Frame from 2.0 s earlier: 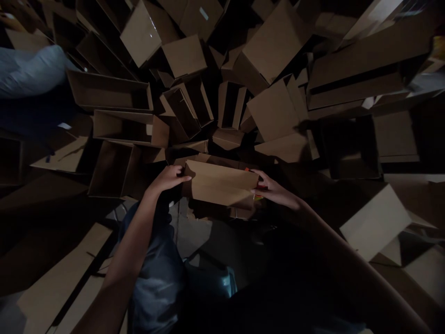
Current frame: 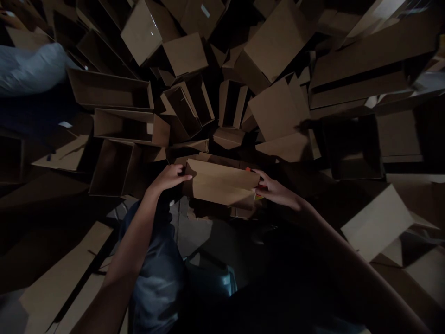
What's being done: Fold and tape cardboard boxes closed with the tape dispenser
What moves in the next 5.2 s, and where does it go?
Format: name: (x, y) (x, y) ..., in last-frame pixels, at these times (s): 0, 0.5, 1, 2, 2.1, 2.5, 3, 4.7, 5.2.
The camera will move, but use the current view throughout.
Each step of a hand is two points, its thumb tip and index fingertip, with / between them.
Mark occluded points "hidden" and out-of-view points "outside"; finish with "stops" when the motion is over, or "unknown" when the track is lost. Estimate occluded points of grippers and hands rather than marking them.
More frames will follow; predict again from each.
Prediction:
left hand: (192, 177)/(188, 175) (193, 176)/(190, 174) (193, 176)/(190, 174) (194, 176)/(189, 174) (193, 176)/(190, 175) (194, 175)/(189, 174) (194, 175)/(190, 173) (190, 186)/(187, 165) unknown
right hand: (252, 188)/(250, 169) (251, 191)/(249, 170) (253, 189)/(249, 170) (253, 189)/(250, 171) (253, 189)/(249, 170) (253, 188)/(251, 169) (254, 188)/(249, 169) (246, 177)/(244, 167) (247, 177)/(245, 170)

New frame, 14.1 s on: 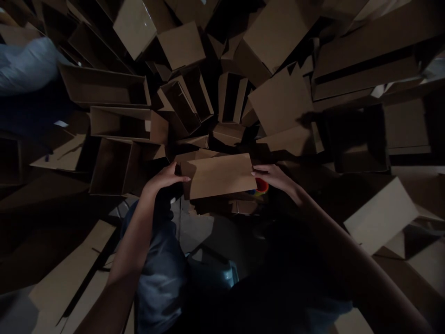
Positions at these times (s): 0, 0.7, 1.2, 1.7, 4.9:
long brown cardboard box: (219, 175) (219, 175) (218, 163) (224, 147) (206, 162)

